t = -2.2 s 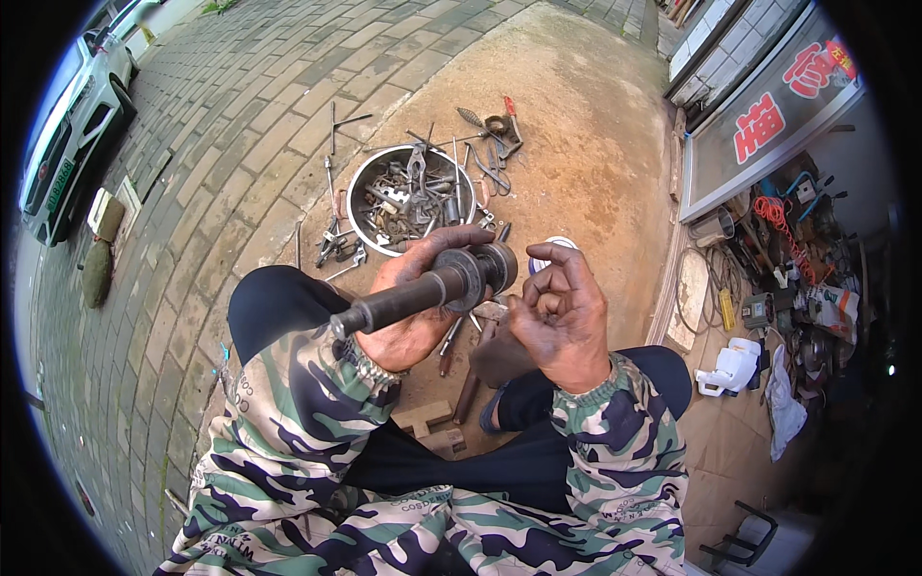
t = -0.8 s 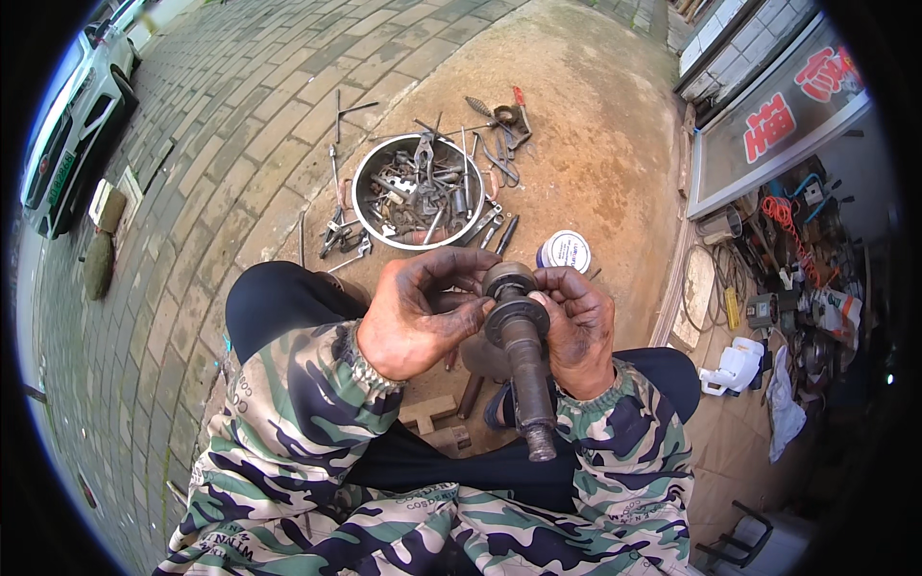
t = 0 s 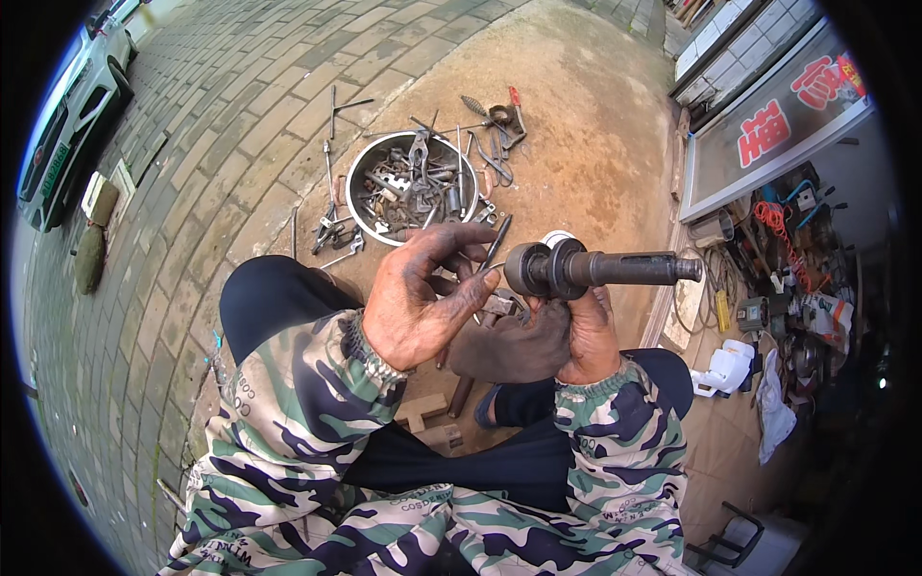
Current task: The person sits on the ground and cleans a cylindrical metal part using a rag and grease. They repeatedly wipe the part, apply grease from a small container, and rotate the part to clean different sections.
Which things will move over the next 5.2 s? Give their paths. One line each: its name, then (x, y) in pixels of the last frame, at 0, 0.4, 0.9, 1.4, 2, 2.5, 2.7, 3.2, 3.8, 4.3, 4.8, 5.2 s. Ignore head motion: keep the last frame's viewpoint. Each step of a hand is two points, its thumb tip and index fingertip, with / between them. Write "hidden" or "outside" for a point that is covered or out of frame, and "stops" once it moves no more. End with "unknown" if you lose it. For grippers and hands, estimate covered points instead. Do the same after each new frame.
cylindrical metal shaft with collar and bearing: (579, 269) (524, 288) (536, 243) (473, 252) (403, 243) (403, 236) (434, 256) (426, 262) (468, 261) (502, 301) (521, 270) (515, 280)
dirty brown rag: (507, 346) (503, 352) (508, 351) (557, 278) (514, 289) (521, 289) (516, 285) (532, 259) (502, 290) (509, 353) (514, 340) (503, 349)
left hand: (492, 280)/(485, 238) (487, 270)/(486, 256) (518, 309)/(516, 245) (504, 318)/(506, 266) (483, 287)/(470, 253) (494, 294)/(470, 262) (518, 316)/(492, 277) (502, 319)/(493, 292) (489, 314)/(499, 252) (479, 348)/(513, 270) (500, 327)/(495, 248) (496, 326)/(503, 259)
right hand: (571, 272)/(553, 258) (532, 281)/(509, 289) (537, 267)/(512, 276) (611, 241)/(611, 209) (518, 316)/(520, 260) (551, 264)/(537, 267) (539, 269)/(527, 255) (551, 259)/(560, 261) (493, 296)/(488, 269) (499, 297)/(486, 286) (531, 285)/(522, 260) (523, 289)/(514, 277)

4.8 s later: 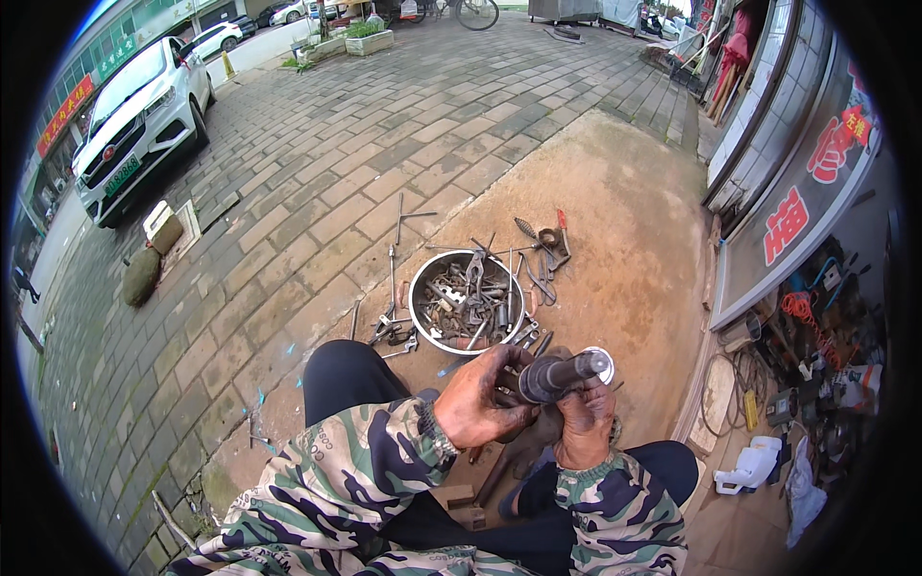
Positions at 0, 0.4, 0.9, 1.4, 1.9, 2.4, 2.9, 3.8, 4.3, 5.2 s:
cylindrical metal shaft with collar and bearing: (552, 376) (547, 383) (561, 388) (555, 396) (568, 372) (576, 371) (567, 386) (553, 392) (553, 378) (539, 381)
left hand: (531, 418)/(534, 358) (529, 418)/(539, 366) (530, 423)/(541, 374) (533, 428)/(541, 379) (535, 414)/(536, 364) (540, 408)/(541, 359) (539, 429)/(551, 377) (536, 438)/(552, 390) (541, 417)/(547, 375) (525, 422)/(539, 389)
right hand: (558, 386)/(554, 368) (552, 390)/(547, 381) (560, 392)/(550, 377) (579, 400)/(548, 381) (565, 379)/(546, 379) (569, 381)/(558, 369) (571, 383)/(551, 378) (560, 387)/(548, 385) stops

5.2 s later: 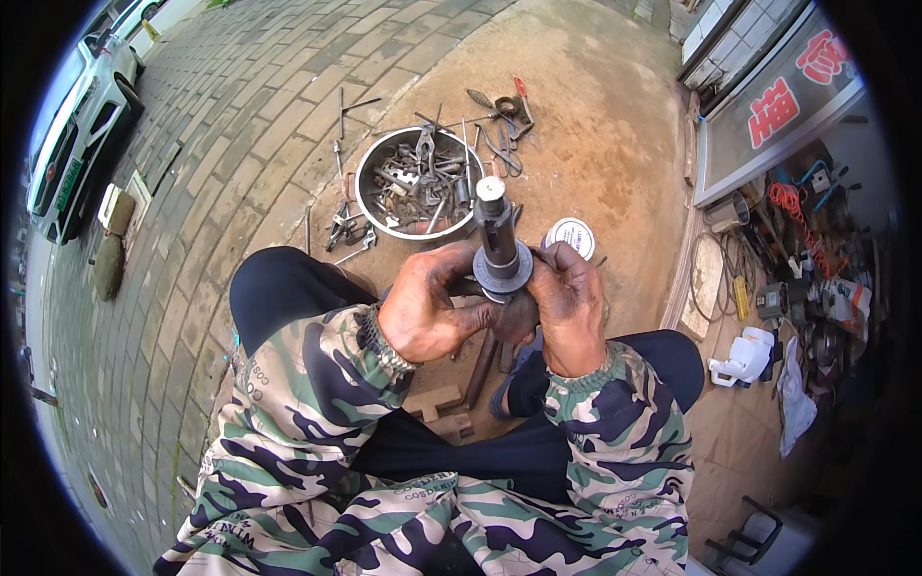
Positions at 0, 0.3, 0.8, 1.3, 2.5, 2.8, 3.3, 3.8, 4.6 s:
cylindrical metal shaft with collar and bearing: (501, 259) (505, 262) (506, 271) (528, 239) (529, 291) (505, 231) (526, 271) (467, 238) (504, 246)
dirty brown rag: (516, 317) (505, 316) (502, 319) (490, 323) (497, 328) (522, 300) (517, 325) (515, 305) (520, 296)
left hand: (491, 313)/(503, 270) (492, 311)/(505, 257) (507, 312)/(514, 268) (503, 293)/(500, 229) (507, 321)/(516, 260) (513, 308)/(516, 247) (506, 323)/(518, 259) (489, 311)/(497, 239) (490, 315)/(500, 250)
right hand: (524, 262)/(520, 266) (525, 261)/(518, 272) (521, 266)/(508, 269) (533, 258)/(511, 261) (531, 254)/(514, 268) (531, 259)/(516, 267) (537, 258)/(515, 274) (522, 301)/(521, 269) (526, 294)/(521, 252)

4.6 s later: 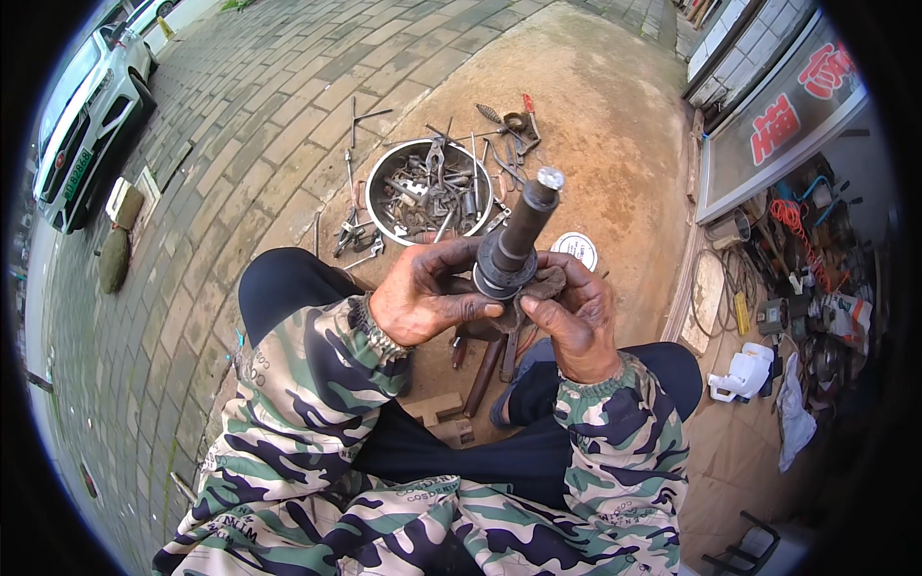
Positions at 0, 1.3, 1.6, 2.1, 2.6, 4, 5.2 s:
cylindrical metal shaft with collar and bearing: (510, 253) (469, 248) (469, 273) (522, 267) (531, 273) (526, 283) (520, 271)
dirty brown rag: (524, 301) (523, 290) (533, 294) (506, 322) (525, 319) (524, 322) (491, 340)
left hand: (496, 318)/(507, 257) (499, 309)/(492, 237) (500, 313)/(500, 245) (506, 316)/(511, 260) (515, 311)/(514, 248) (506, 333)/(507, 270) (512, 322)/(515, 255)
right hand: (531, 299)/(526, 260) (541, 298)/(528, 249) (530, 301)/(527, 256) (524, 278)/(522, 260) (524, 295)/(528, 260) (530, 285)/(519, 270) (530, 281)/(538, 268)

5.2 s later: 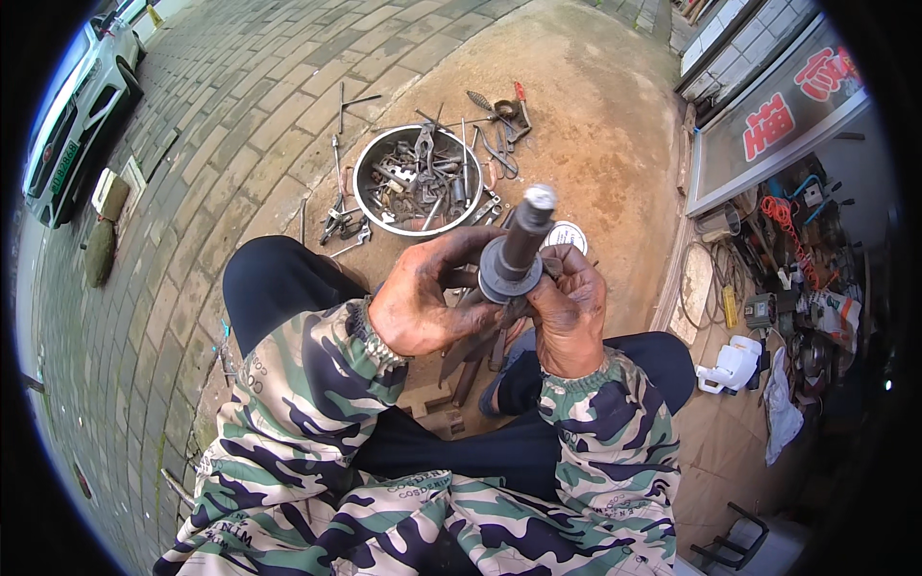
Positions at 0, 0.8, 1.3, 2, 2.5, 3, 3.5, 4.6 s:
cylindrical metal shaft with collar and bearing: (513, 261) (521, 262) (489, 314) (511, 307) (518, 289) (518, 263) (519, 250) (462, 234)
dirty brown rag: (483, 331) (495, 330) (515, 286) (511, 332) (504, 327) (517, 307) stops
left hand: (505, 313)/(508, 244) (499, 321)/(504, 252) (485, 345)/(507, 281) (492, 351)/(512, 284) (499, 336)/(510, 271) (504, 310)/(505, 247) (508, 301)/(501, 243) (491, 317)/(499, 251)
right hand: (523, 270)/(531, 257) (518, 272)/(525, 262) (506, 288)/(513, 281) (518, 286)/(521, 276) (528, 281)/(531, 269) (528, 266)/(533, 262) (523, 265)/(530, 265) (555, 248)/(544, 260)

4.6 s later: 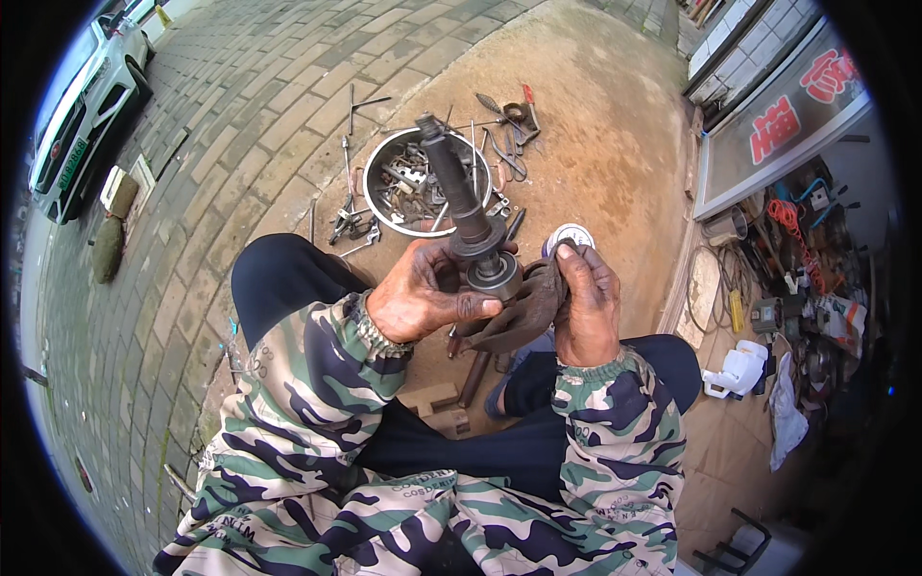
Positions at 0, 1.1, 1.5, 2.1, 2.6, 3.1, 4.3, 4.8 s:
cylindrical metal shaft with collar and bearing: (474, 230) (446, 273) (454, 243) (455, 272) (509, 282) (511, 312) (497, 300) (492, 302)
dirty brown rag: (524, 308) (528, 310) (517, 320) (528, 309) (540, 326) (565, 314) (540, 301) (537, 297)
left hand: (502, 313)/(510, 249) (501, 337)/(518, 246) (486, 323)/(510, 261) (513, 321)/(507, 250) (398, 271)/(498, 253) (502, 325)/(529, 300) (497, 316)/(512, 284) (496, 298)/(516, 281)
right hand: (565, 246)/(554, 259) (549, 274)/(539, 264) (539, 285)/(532, 273) (491, 310)/(522, 239) (553, 307)/(569, 252) (572, 293)/(549, 249) (561, 261)/(530, 243) (558, 249)/(523, 250)

